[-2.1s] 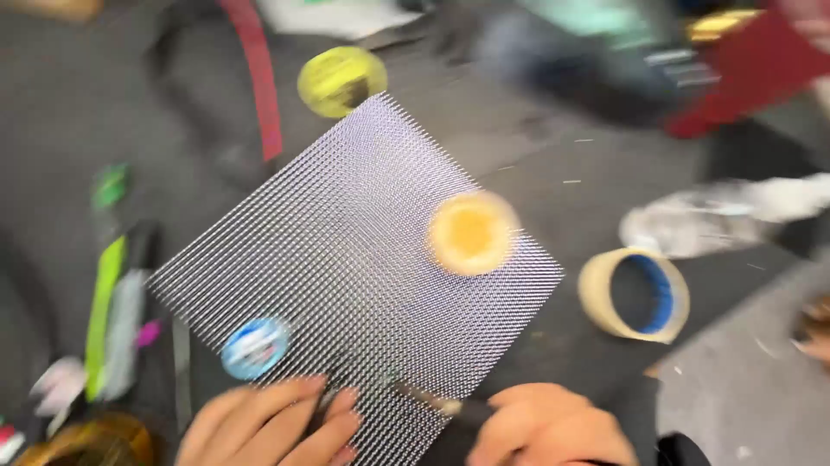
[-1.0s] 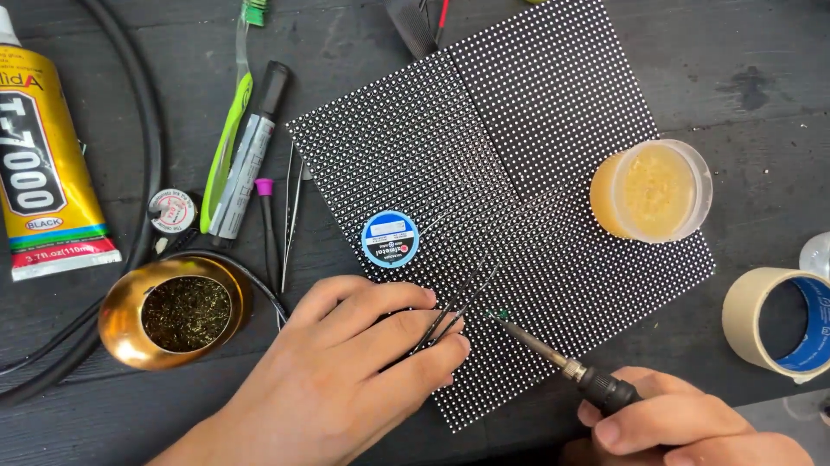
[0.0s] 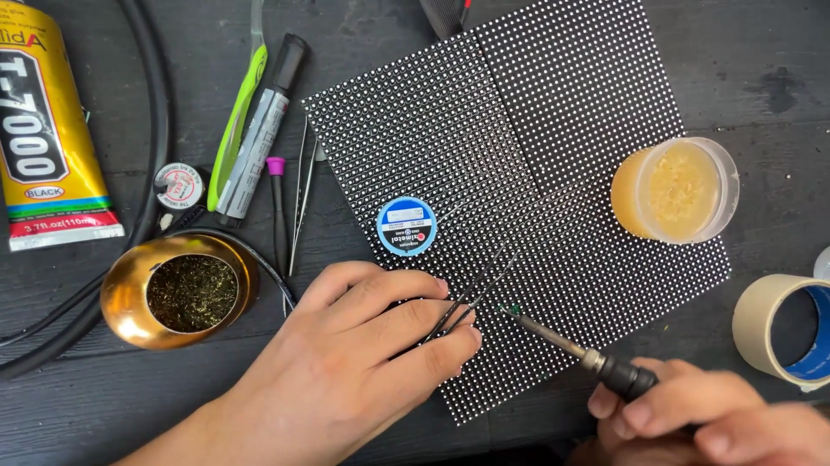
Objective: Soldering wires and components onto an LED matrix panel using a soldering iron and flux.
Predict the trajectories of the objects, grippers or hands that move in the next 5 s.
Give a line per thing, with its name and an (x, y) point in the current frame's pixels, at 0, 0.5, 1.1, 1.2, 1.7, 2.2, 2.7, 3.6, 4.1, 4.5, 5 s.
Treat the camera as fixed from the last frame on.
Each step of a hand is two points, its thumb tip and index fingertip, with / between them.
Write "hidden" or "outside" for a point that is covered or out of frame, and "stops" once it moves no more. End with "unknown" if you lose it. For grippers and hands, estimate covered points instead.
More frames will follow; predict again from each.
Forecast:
black-handled soldering iron: (630, 379) (629, 392) (636, 371) (637, 360) (630, 385) (631, 392) (639, 355) (612, 414) (637, 378) (636, 366) (613, 406)
right hand: (776, 461)/(722, 440) (665, 441)/(618, 408) (806, 458)/(725, 423) (818, 418)/(729, 392) (659, 455)/(725, 444) (771, 386)/(786, 366) (810, 409)/(733, 388) (600, 463)/(580, 443) (642, 422)/(736, 436) (818, 453)/(732, 412) (598, 455)/(595, 457)

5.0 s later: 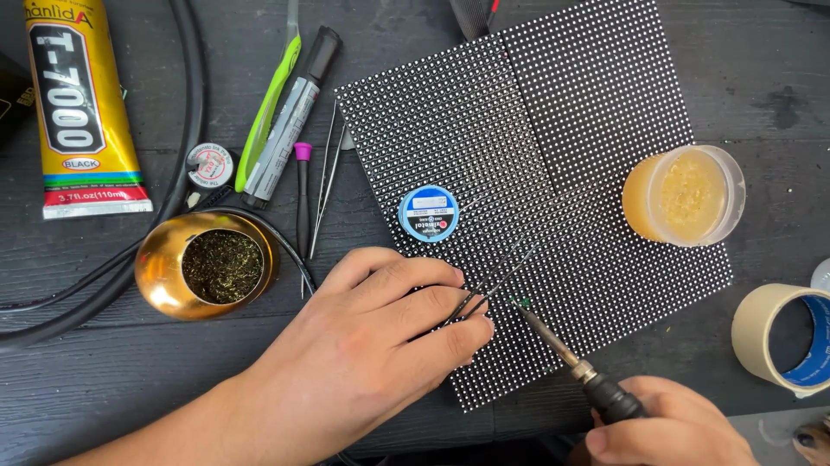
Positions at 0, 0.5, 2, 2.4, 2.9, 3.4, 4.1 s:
black-handled soldering iron: (613, 400) (636, 358) (635, 353) (622, 379) (605, 398) (627, 373) (615, 386)
left hand: (466, 332)/(486, 327) (463, 331)/(479, 325) (462, 340)/(476, 330) (463, 343)/(474, 329) stops
right hand: (598, 446)/(594, 449) (814, 429)/(730, 394) (810, 405)/(720, 383) (716, 445)/(710, 432) (601, 436)/(587, 433) outside/(722, 425) (637, 425)/(674, 431)

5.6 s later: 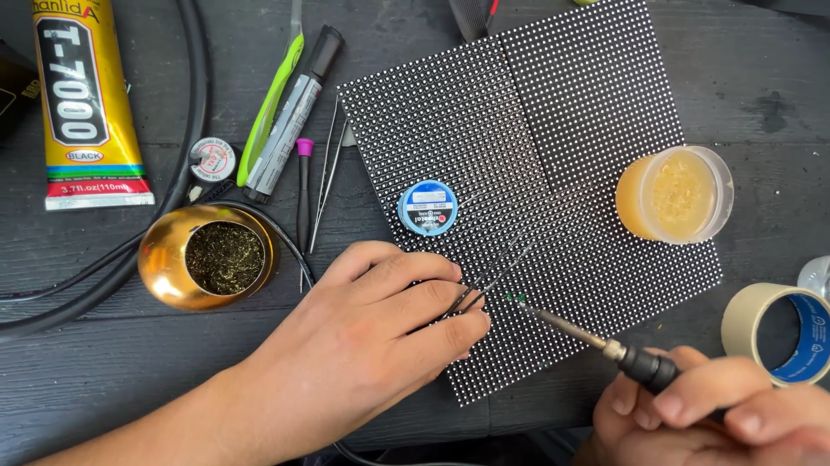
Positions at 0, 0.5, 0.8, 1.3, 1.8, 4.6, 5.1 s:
black-handled soldering iron: (650, 369) (619, 382) (619, 384) (623, 389) (617, 399) hidden (683, 404)
black curved tweezers: (456, 304) (481, 289) (465, 306) (473, 311) (454, 322) (461, 324) (455, 309)
left hand: (465, 329)/(481, 321) (466, 325)/(502, 304) (484, 342)/(503, 319) (473, 311)/(497, 298) (479, 309)/(497, 300) (485, 299)/(498, 289) (481, 321)/(494, 299)
right hand: (724, 405)/(723, 413) (644, 428)/(711, 442) (625, 406)/(712, 439) (601, 445)/(600, 432) (607, 453)/(591, 443) unknown

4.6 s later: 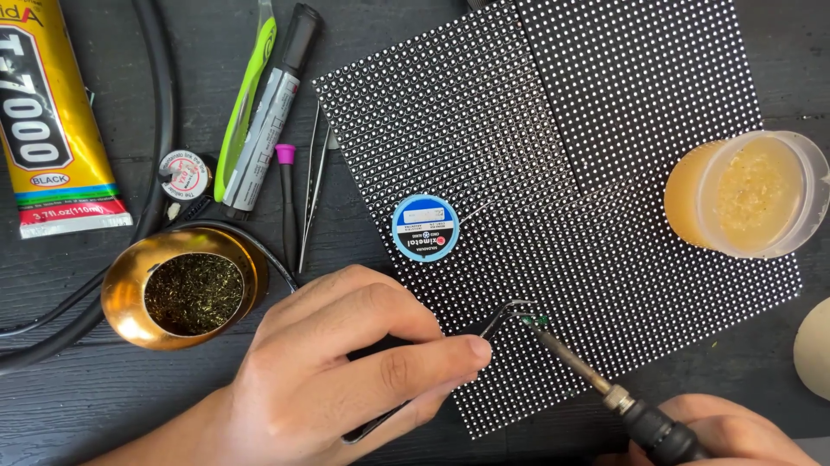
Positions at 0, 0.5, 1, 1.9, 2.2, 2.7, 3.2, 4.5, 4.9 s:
black-handled soldering iron: hidden (727, 438) outside outside hidden outside hidden outside outside
black curved tweezers: (447, 366) (438, 348) (427, 298) (463, 321) stops
gold tip cleaner with brass wool: hidden hidden (138, 346) (138, 346) (123, 365) (140, 359) (163, 356) outside outside
left hand: (465, 355)/(480, 346) (454, 393)/(470, 367) (421, 382)/(469, 387) outside unknown

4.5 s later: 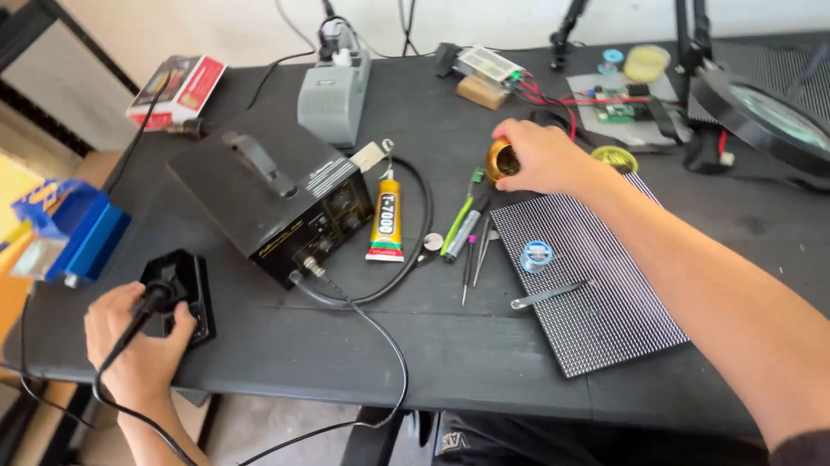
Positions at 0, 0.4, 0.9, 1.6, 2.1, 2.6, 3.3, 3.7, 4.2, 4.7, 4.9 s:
black-handled soldering iron: (153, 299) (158, 286) (184, 269) (205, 262) stops
black curved tweezers: (550, 294) (550, 294) (550, 294) (550, 294) (550, 286) (546, 287) (531, 318) stops
black soldering iron stand: (179, 298) (180, 286) (204, 276) (200, 286) stops
left hand: (171, 307)/(133, 292) (193, 282)/(146, 267) (218, 283)/(165, 268) (538, 330)/(528, 285) (563, 287)/(556, 276) (564, 285)/(560, 280) (553, 306)/(553, 302) (554, 307)/(557, 305) stops
right hand: (498, 188)/(497, 138) (508, 193)/(510, 144) (554, 261)/(557, 200) (655, 368)/(682, 342) (633, 357)/(652, 317) (628, 357)/(640, 317) (636, 354)/(643, 320) (636, 356)/(646, 322) stops

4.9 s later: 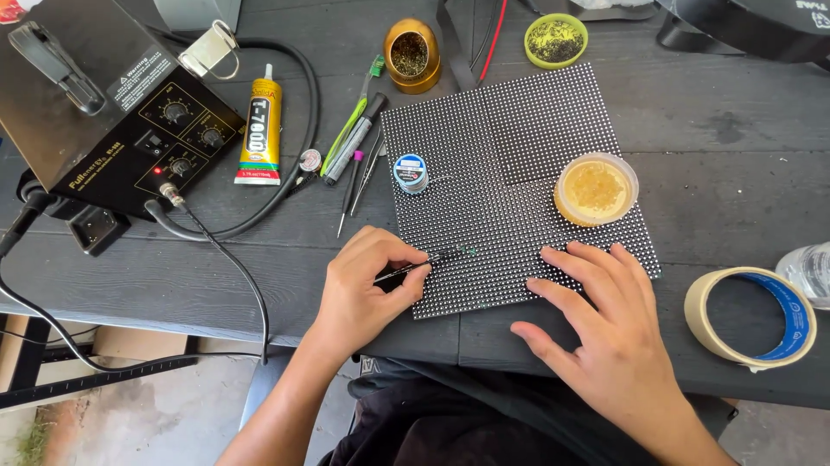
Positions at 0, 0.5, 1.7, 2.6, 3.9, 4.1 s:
black curved tweezers: (415, 265) (410, 267) (430, 273) (687, 165) (679, 185) (683, 180)
left hand: (425, 264)/(422, 266) (421, 263)/(418, 264) (459, 268)/(458, 270) (726, 189)/(725, 183) (696, 200)/(691, 183) (704, 196)/(690, 179)
right hand: (517, 323)/(533, 286) (517, 323)/(533, 286) (523, 326)/(547, 291) (561, 352)/(593, 319) (583, 371)/(603, 336) (597, 380)/(610, 340)

